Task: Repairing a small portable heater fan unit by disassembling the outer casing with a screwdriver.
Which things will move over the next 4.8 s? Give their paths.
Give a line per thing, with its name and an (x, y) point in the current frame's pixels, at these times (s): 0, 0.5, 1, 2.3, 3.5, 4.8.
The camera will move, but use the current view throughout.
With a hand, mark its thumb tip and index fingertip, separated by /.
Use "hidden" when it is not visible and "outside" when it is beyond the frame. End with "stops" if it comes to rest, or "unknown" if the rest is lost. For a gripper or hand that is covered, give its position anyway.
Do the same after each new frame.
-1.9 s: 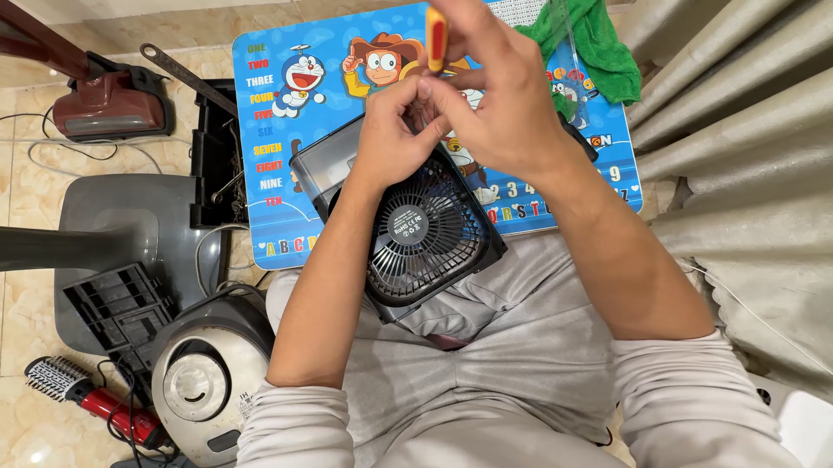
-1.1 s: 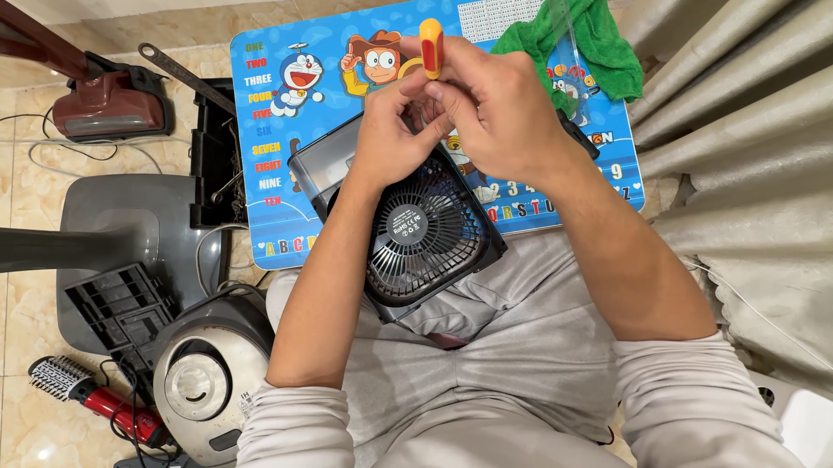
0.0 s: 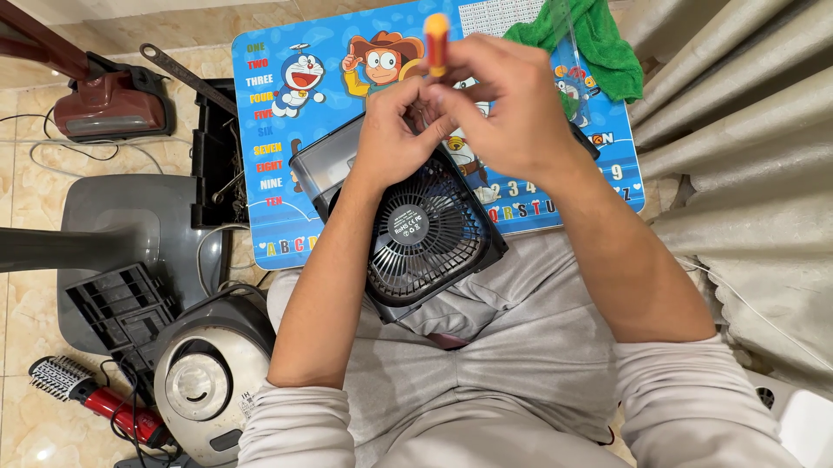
black portable fan with translucent tank: (401, 212) (405, 223) (379, 195) (382, 101) (366, 125) (338, 111)
yellow and red screwdriver: (436, 58) (557, 185) (541, 198) (580, 189) stops
left hand: (455, 118)/(441, 114) (322, 189)/(279, 178) (370, 215)/(294, 172) (376, 124)/(358, 81) (391, 156)/(375, 119) (322, 76)/(307, 64)
right hand: (437, 96)/(428, 65) (546, 177)/(537, 171) (534, 189)/(524, 181) (572, 180)/(566, 169) stops

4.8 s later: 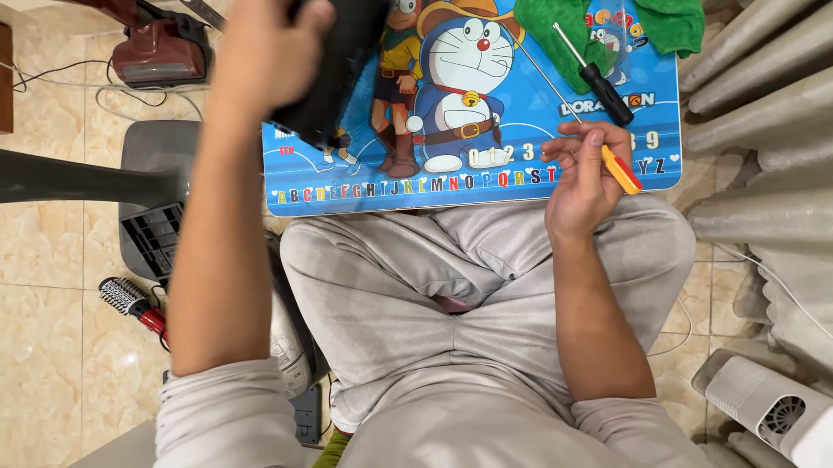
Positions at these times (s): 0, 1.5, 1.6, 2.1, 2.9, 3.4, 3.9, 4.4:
black portable fan with translucent tank: (332, 52) (242, 150) (245, 161) (271, 187) (276, 189) (274, 195) (317, 169) (393, 150)
yellow and red screwdriver: (600, 147) (563, 139) (518, 150) (323, 42) (296, 58) (313, 49) (504, 76) (552, 88)
left hand: (317, 10)/outside (200, 207)/(195, 209) (207, 216)/(203, 225) (231, 237)/(234, 230) (214, 230)/(241, 216) (243, 237)/(257, 225) (265, 205)/(275, 192) (338, 182)/(327, 157)
right hand: (597, 134)/(589, 128) (565, 128)/(550, 123) (503, 132)/(489, 123) (326, 48)/(313, 24) (307, 49)/(297, 47) (305, 1)/(306, 7) (505, 51)/(494, 32) (528, 84)/(529, 69)

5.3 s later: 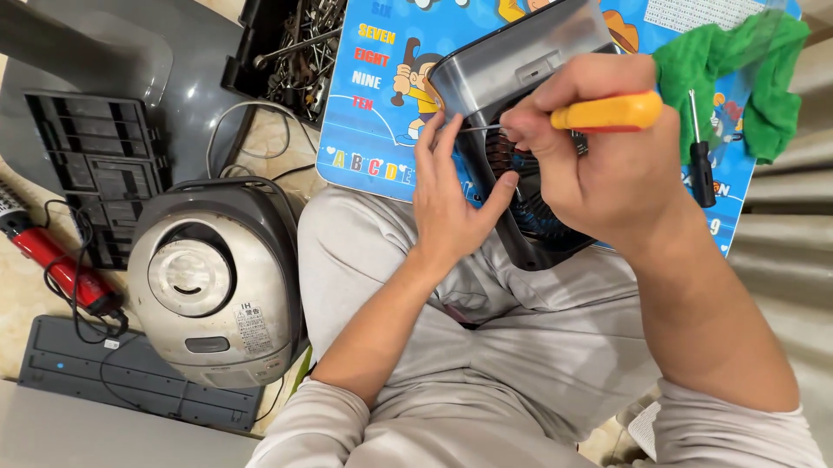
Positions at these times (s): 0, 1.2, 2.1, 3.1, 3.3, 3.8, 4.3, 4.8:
black portable fan with translucent tank: (534, 137) (558, 135) (552, 138) (562, 134) stops
yellow and red screwdriver: (573, 117) (599, 41) (578, 58) (576, 68) (583, 61) (602, 69) (589, 63) (550, 98)
right hand: (516, 109)/(540, 103) (578, 10)/outside (548, 75)/(661, 9) (585, 58)/(664, 12) (595, 38)/outside (577, 69)/(689, 40) (569, 58)/(669, 32) (540, 99)/(594, 69)

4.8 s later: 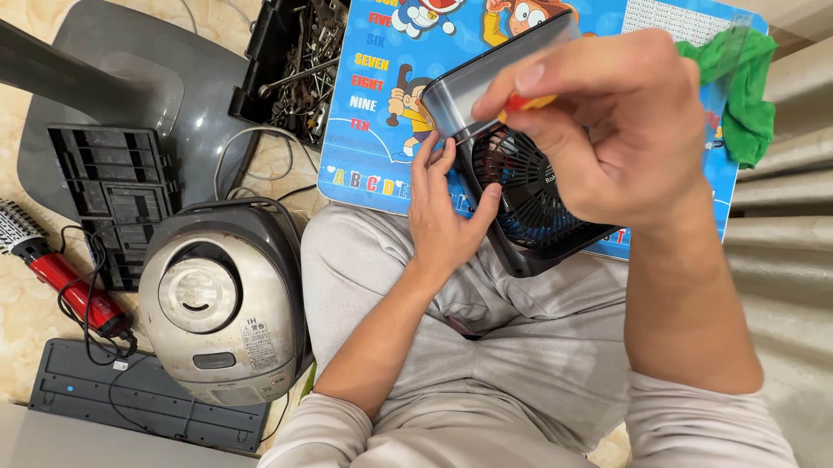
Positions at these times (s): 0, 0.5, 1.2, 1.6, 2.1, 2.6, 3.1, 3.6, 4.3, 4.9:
yellow and red screwdriver: (518, 107) (541, 97) (549, 85) (556, 81) (556, 76) (546, 82) (541, 91) (532, 86) (541, 106) (548, 88)
left hand: (494, 185)/(449, 140) (494, 185)/(448, 149) (494, 184)/(448, 150) (492, 184)/(448, 151) (492, 184)/(447, 151) (480, 142)/(483, 123) (490, 134)/(483, 142) (488, 135)/(472, 139) (434, 100)/(424, 73) (450, 108)/(431, 78)
right hand: (511, 109)/(551, 80) (537, 89)/(587, 74) (546, 74)/(630, 25) (534, 88)/(594, 62) (515, 80)/(579, 68) (536, 83)/(544, 49) (503, 118)/(524, 120) (504, 117)/(498, 107) (498, 117)/(530, 114) (501, 108)/(543, 102)

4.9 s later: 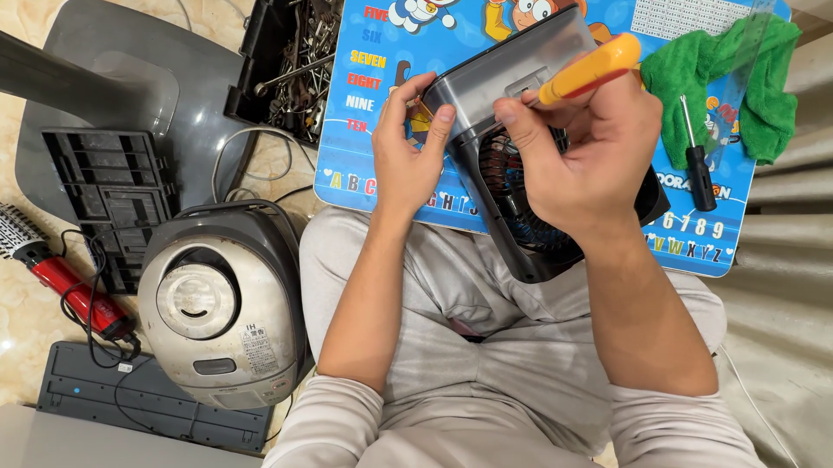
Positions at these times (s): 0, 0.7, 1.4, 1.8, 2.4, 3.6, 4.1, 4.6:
yellow and red screwdriver: (553, 91) (542, 69) (541, 62) (552, 60) (519, 63) (527, 83) (543, 69) (584, 77)
right hand: (504, 111)/(547, 105) (510, 97)/(501, 85) (499, 101)/(498, 92) (491, 103)/(519, 97) (483, 108)/(476, 91) (483, 125)/(486, 107) (496, 119)/(488, 94) (521, 122)/(508, 92)

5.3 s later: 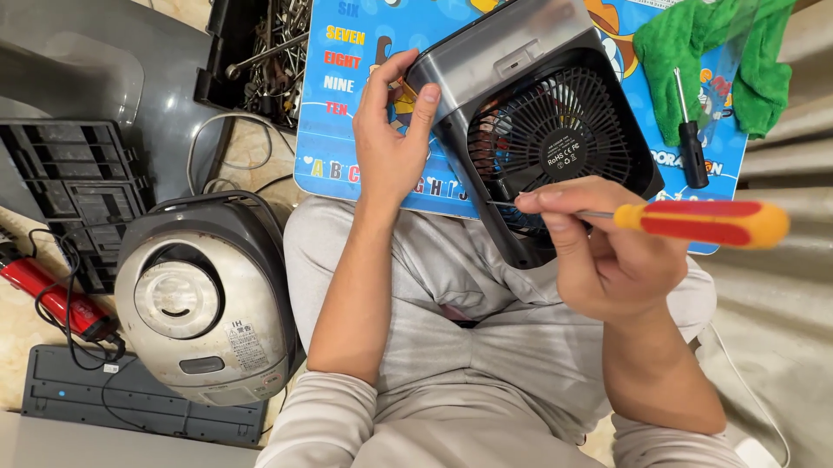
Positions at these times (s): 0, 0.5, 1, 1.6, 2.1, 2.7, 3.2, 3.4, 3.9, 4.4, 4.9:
yellow and red screwdriver: (631, 217) (602, 243) (599, 241) (616, 215) (605, 209) (633, 239) (636, 271) (632, 256) (649, 224) (648, 291) (619, 269)
left hand: (437, 90)/(417, 57) (436, 90)/(416, 56) (434, 90)/(411, 56) (489, 166)/(481, 154) (491, 170)/(487, 169) (499, 174)/(485, 176) stops
right hand: (549, 205)/(557, 205) (538, 216)/(539, 216) (532, 214)/(540, 215) (528, 204)/(554, 201) (529, 206)/(540, 196) (532, 216)/(560, 213) (534, 228)/(564, 227) (530, 223)/(554, 215) (541, 213)/(570, 206) (533, 245)/(557, 237) (520, 242)/(543, 230)

